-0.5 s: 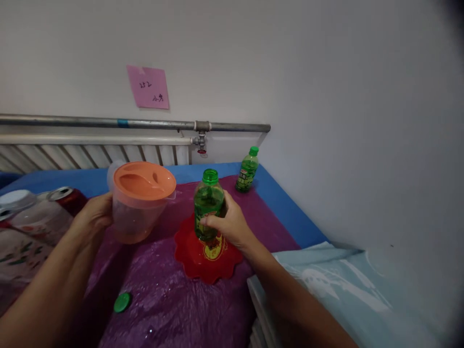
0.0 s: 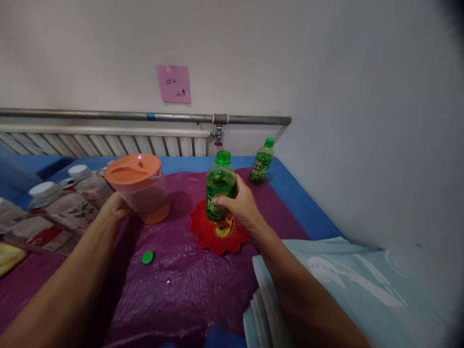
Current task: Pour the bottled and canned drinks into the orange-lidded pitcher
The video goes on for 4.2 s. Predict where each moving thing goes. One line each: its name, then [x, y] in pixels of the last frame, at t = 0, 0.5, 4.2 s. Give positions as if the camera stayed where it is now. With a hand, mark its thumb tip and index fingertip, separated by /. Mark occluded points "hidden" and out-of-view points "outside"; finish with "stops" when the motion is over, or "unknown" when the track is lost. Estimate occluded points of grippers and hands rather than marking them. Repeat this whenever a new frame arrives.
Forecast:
green plastic bottle: [220, 188] [219, 193] [262, 168]
green bottle cap: [148, 257] [147, 259] [273, 144]
clear white-capped bottle with red label: [38, 232] [38, 232] [36, 250]
right hand: [213, 198]/[218, 177] [211, 201]/[215, 178] [189, 224]/[191, 189]

